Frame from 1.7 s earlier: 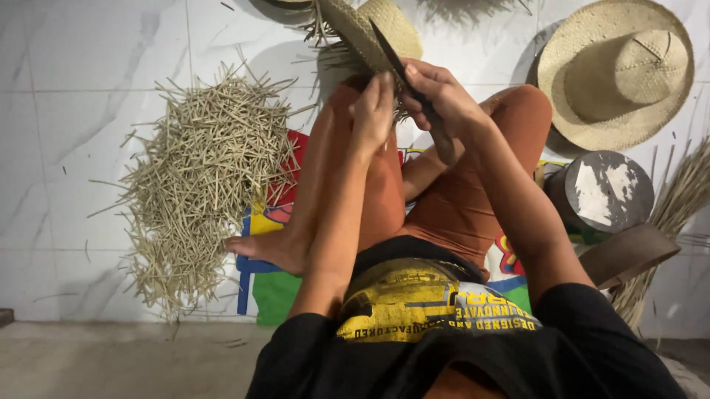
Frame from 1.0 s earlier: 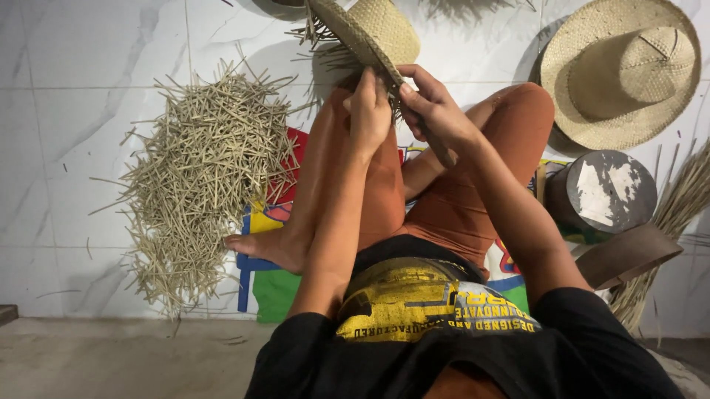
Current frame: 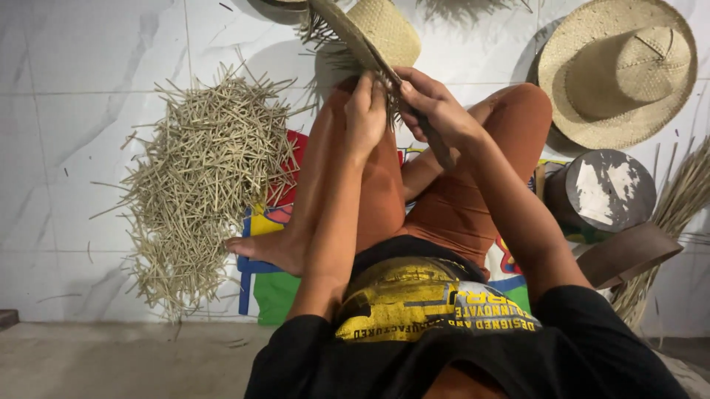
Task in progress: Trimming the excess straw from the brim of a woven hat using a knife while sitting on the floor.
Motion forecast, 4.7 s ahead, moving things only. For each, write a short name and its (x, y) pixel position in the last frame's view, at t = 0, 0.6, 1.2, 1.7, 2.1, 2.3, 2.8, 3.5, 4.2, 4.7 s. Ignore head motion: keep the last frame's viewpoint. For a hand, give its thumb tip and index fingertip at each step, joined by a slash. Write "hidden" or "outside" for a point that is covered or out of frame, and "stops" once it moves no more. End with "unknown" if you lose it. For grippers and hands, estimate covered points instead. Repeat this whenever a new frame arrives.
woven straw hat: (374, 34) (372, 36) (392, 35) (379, 36) (373, 36) (374, 35) (390, 33) (371, 34) (383, 35) (369, 34)
left hand: (379, 87)/(382, 75) (375, 88)/(376, 75) (254, 98)/(239, 83) (380, 83)/(388, 79) (374, 87)/(373, 68) (375, 86)/(378, 74) (316, 83)/(315, 72) (378, 85)/(380, 72) (340, 82)/(340, 74) (380, 84)/(384, 74)
right hand: (403, 84)/(383, 72) (401, 90)/(383, 75) (418, 89)/(401, 73) (407, 75)/(382, 67) (399, 89)/(382, 74) (398, 88)/(383, 74) (411, 75)/(388, 64) (399, 85)/(383, 71) (404, 77)/(385, 64) (401, 83)/(385, 68)

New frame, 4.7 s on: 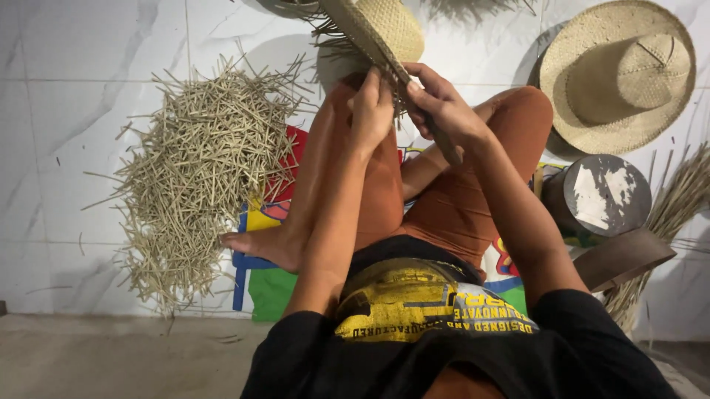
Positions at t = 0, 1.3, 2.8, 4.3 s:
knife with dark blade: (418, 103) (415, 87) stops
right hand: (411, 82)/(394, 66) (413, 66)/(388, 65) (408, 64)/(388, 72) (412, 69)/(390, 59)

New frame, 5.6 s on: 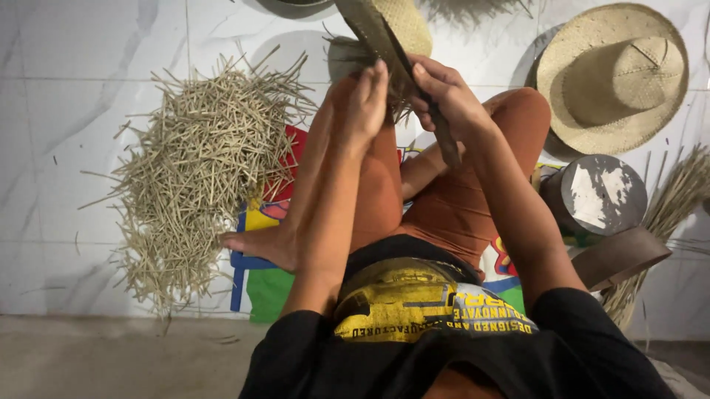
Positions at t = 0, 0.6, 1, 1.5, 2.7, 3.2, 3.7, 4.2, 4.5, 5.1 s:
woven straw hat: (388, 30) (389, 32) (376, 36) (380, 36) (389, 35) (385, 36) (407, 38) (382, 39) stops
knife with dark blade: (422, 91) (420, 93) (420, 99) (417, 108) (425, 105) (420, 110) (433, 99) (423, 87) (425, 106) (419, 106)
left hand: (378, 68)/(386, 81) (394, 78)/(398, 71) (388, 83)/(386, 76) (382, 77)/(384, 69) (390, 78)/(393, 68) (391, 76)/(392, 71) (243, 67)/(218, 57) (397, 82)/(399, 76) (389, 79)/(390, 68) (386, 76)/(393, 73)
right hand: (418, 68)/(397, 56) (417, 73)/(398, 59) (412, 82)/(398, 65) (408, 82)/(394, 67) (419, 80)/(403, 67) (410, 82)/(398, 65) (429, 79)/(414, 60) (418, 66)/(395, 61) (416, 85)/(401, 72) (411, 86)/(397, 72)

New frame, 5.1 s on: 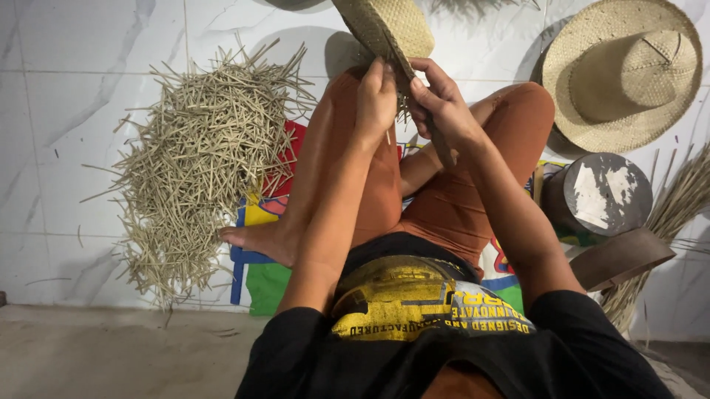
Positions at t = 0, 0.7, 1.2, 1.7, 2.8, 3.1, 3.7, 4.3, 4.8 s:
woven straw hat: (389, 30) (397, 38) (396, 36) (400, 37) (386, 38) (393, 39) (387, 37) (406, 35) (399, 34)
knife with dark blade: (420, 102) (436, 107) (436, 89) (437, 100) (433, 85) (435, 95) (437, 111) (443, 89) (436, 103)
left hand: (388, 69)/(395, 65) (343, 75)/(351, 79) (403, 65)/(414, 79) (403, 75)/(405, 66) (408, 80)/(412, 87) (403, 77)/(407, 80) (393, 73)/(395, 71) (404, 68)/(407, 85) (406, 77)/(408, 67)
right hand: (412, 80)/(398, 65) (427, 77)/(415, 61) (436, 65)/(411, 52) (431, 83)/(416, 70) (431, 65)/(408, 54) (432, 78)/(416, 66) (430, 85)/(419, 69) (438, 64)/(420, 70) (431, 83)/(416, 68)

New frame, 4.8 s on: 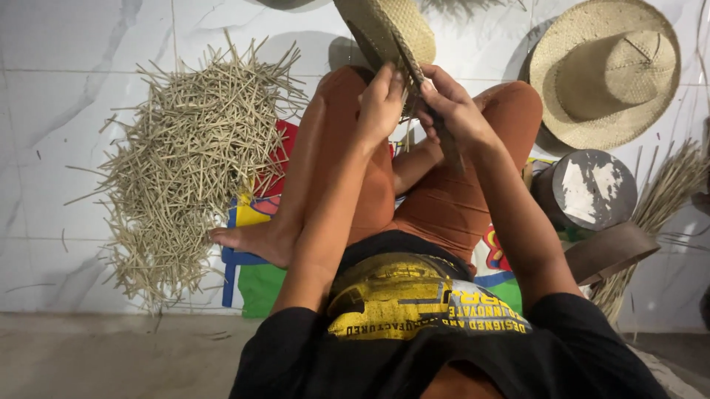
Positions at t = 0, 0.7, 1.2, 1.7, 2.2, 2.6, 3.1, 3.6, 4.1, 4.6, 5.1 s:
woven straw hat: (392, 34) (380, 44) (387, 38) (387, 37) (381, 41) (399, 40) (383, 36) (381, 40) (394, 39) (380, 32) (379, 35)
knife with dark blade: (429, 104) (438, 116) (422, 92) (421, 101) (434, 117) (427, 94) (419, 104) (418, 120) (422, 91) (418, 96) (421, 115)
left hand: (398, 78)/(400, 68) (348, 73)/(344, 64) (383, 75)/(395, 82) (391, 79)/(397, 76) (360, 73)/(360, 73) (349, 67)/(347, 69) (387, 79)/(389, 66) (380, 76)/(388, 74) (339, 80)/(337, 73) (385, 74)/(391, 67) (385, 73)/(394, 66)
right hand: (424, 84)/(409, 69) (427, 85)/(417, 72) (419, 69)/(398, 72) (415, 83)/(400, 71) (423, 84)/(414, 71) (426, 77)/(407, 63) (410, 83)/(395, 70) (405, 92)/(396, 75) (415, 69)/(393, 61) (412, 80)/(396, 66) (406, 85)/(396, 69)

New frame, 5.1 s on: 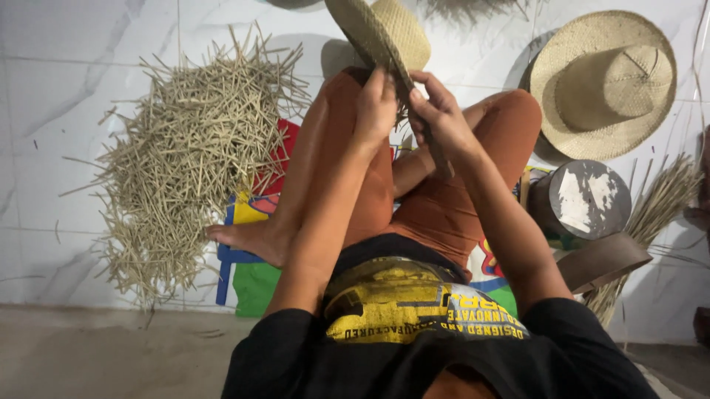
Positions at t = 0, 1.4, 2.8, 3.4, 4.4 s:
woven straw hat: (385, 40) (386, 64) (414, 71) (422, 68) (428, 72)
knife with dark blade: (425, 122) (425, 117) (457, 119) (448, 134) (450, 142)
left hand: (389, 78)/(398, 71) (312, 126)/(362, 126) (420, 106)/(424, 113) (422, 109)/(427, 118) (246, 107)/(233, 102)
right hand: (411, 92)/(402, 75) (428, 95)/(406, 85) (462, 100)/(435, 88) (449, 114)/(434, 99) (446, 117)/(434, 104)

